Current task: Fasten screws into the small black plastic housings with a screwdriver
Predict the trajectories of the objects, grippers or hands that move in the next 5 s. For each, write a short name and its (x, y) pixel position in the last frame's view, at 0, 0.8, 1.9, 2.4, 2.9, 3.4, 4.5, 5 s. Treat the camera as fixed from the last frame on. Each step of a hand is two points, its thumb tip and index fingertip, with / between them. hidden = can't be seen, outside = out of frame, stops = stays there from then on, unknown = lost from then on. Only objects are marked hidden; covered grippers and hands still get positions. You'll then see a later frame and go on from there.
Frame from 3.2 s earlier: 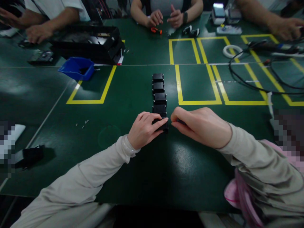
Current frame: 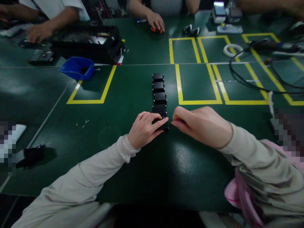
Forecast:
right hand: (171, 121)/(176, 122) (172, 121)/(176, 122) (174, 119)/(171, 118) (171, 121)/(173, 121) stops

